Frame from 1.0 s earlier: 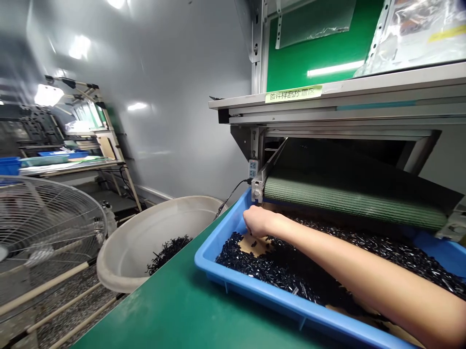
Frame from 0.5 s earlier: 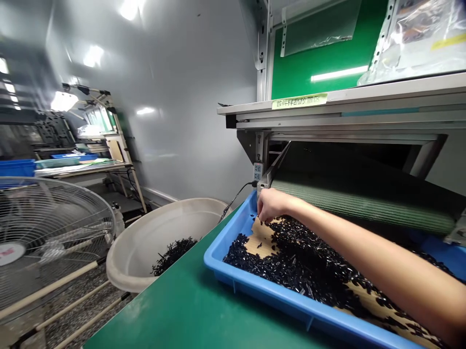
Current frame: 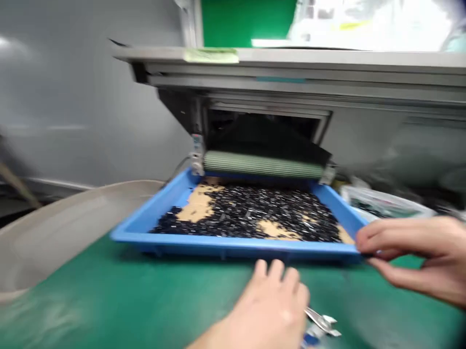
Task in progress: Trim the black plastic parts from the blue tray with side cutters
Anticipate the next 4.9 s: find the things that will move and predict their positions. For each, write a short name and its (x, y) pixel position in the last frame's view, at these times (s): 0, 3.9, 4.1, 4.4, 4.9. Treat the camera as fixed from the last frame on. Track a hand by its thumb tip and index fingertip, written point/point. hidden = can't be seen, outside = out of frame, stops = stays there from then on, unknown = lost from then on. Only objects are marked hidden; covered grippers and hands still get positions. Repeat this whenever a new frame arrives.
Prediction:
blue-handled side cutters: (315, 330) (315, 330) (315, 330) (322, 319) (348, 338)
small curved black plastic part: hidden (420, 327) (417, 327) (411, 327) (411, 323)
right hand: (375, 272)/(371, 275) (434, 320)/(421, 324) (427, 335)/(411, 333) (420, 337)/(414, 338) (420, 331)/(422, 342)

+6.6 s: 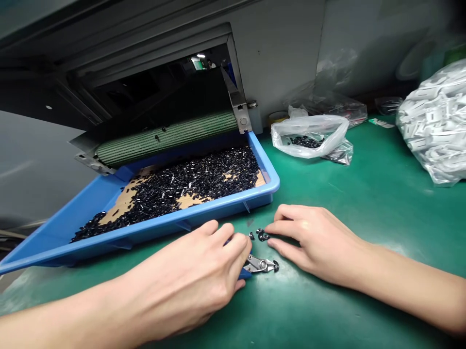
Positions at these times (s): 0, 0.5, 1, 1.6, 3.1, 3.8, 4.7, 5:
blue-handled side cutters: (250, 267) (251, 268) (247, 291) (253, 292) (231, 289) (236, 257) (244, 256) (246, 255)
small curved black plastic part: (266, 235) (273, 252) (282, 274) (285, 278) (290, 292) stops
small curved black plastic part: hidden hidden hidden hidden (254, 232) (265, 238) (267, 250) (267, 250)
left hand: (247, 277)/(245, 256) (246, 279)/(236, 262) (238, 309)/(244, 271) (247, 313)/(254, 272) (224, 304)/(230, 280) (230, 267)/(233, 244) (240, 264)/(240, 248) (240, 261)/(239, 247)
right hand: (273, 237)/(270, 240) (274, 237)/(270, 242) (286, 280)/(289, 287) (292, 284)/(298, 293) (279, 243)/(303, 255) (277, 244)/(271, 250) (274, 248)/(272, 261) (276, 249)/(272, 263)

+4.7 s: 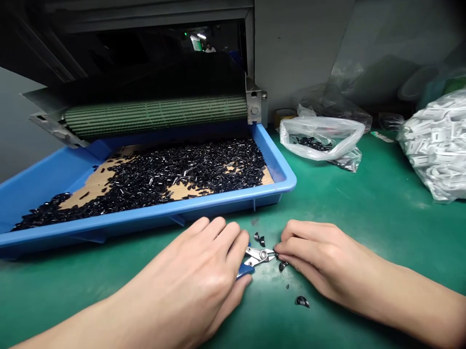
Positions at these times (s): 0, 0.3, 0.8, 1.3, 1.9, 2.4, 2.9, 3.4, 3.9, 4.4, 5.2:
blue-handled side cutters: (251, 260) (252, 258) (233, 269) (227, 260) (234, 278) (236, 270) (238, 268) (240, 267) (244, 262) (248, 261) (224, 248)
small curved black plastic part: (277, 254) (277, 255) (282, 270) hidden hidden (278, 273) stops
small curved black plastic part: (262, 242) (262, 242) (262, 242) (263, 249) (265, 257) (267, 256) (267, 256) (266, 258) (266, 257) (269, 259) (269, 270)
left hand: (249, 270)/(246, 250) (247, 266)/(244, 249) (231, 281)/(232, 261) (221, 277)/(227, 244) (225, 290)/(233, 256) (232, 283)/(237, 252) (232, 284)/(236, 255) (234, 279)/(239, 250) (243, 270)/(239, 252) (234, 269)/(228, 264) (218, 259)/(222, 239)
right hand: (285, 253)/(280, 266) (287, 254)/(281, 269) (289, 262)/(285, 271) (270, 251)/(264, 259) (270, 259)/(267, 264) (278, 256)/(268, 262) (279, 255)/(269, 261) (274, 259)/(268, 265) (273, 256)/(269, 264) (272, 259)/(270, 268) (264, 247)/(252, 253)

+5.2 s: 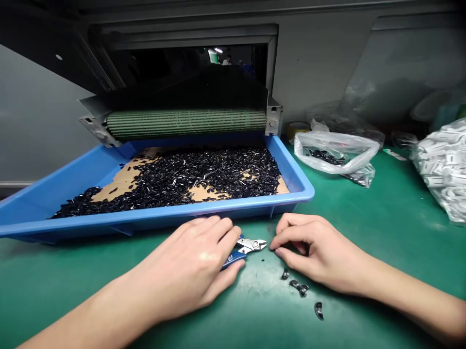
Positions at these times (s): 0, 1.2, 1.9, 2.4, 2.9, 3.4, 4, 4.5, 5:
blue-handled side cutters: (243, 248) (256, 251) (240, 252) (241, 250) (242, 251) (241, 252) (240, 253) (240, 260) (243, 269)
left hand: (239, 257)/(240, 240) (250, 260)/(242, 251) (237, 262)/(242, 243) (237, 262)/(241, 243) (236, 263)/(241, 243) (236, 263)/(241, 246) (233, 266)/(238, 247) (233, 269)/(240, 252) (234, 282)/(234, 272)
right hand: (281, 251)/(270, 256) (284, 249)/(279, 258) (287, 321)/(281, 266) (286, 262)/(303, 276) (296, 266)/(299, 275) (318, 191)/(346, 219) (315, 148)/(322, 146) (331, 273)/(326, 282) (297, 147)/(300, 141)

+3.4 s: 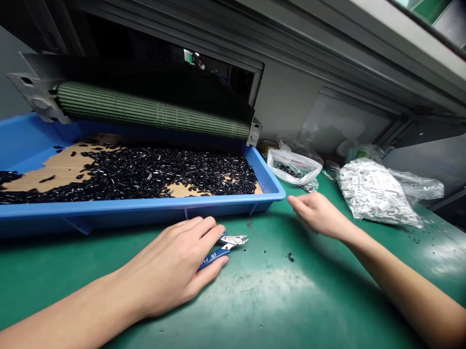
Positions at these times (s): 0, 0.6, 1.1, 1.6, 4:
blue-handled side cutters: (226, 244) (225, 246) (226, 252) (227, 261) (232, 268)
left hand: (224, 253)/(226, 240) (220, 257)/(222, 242) (220, 260)/(224, 246) (218, 273)/(217, 265) (224, 282)/(214, 269)
right hand: (287, 195)/(304, 216) (285, 164)/(289, 163) (295, 255)/(292, 263) (273, 161)/(275, 157) (80, 136)/(106, 146)

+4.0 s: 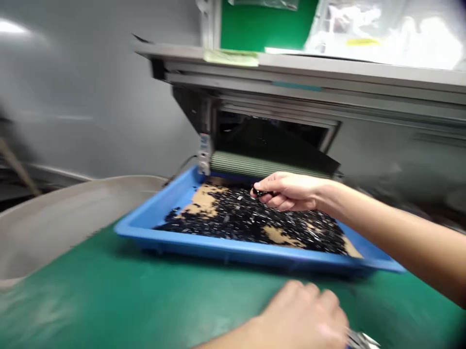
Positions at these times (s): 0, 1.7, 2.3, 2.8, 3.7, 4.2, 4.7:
blue-handled side cutters: (357, 340) hidden hidden outside outside outside outside
handful of black plastic parts: (259, 194) (423, 322) stops
right hand: (252, 190)/(259, 196) outside/(451, 321) (221, 324)/(216, 340) outside outside outside outside

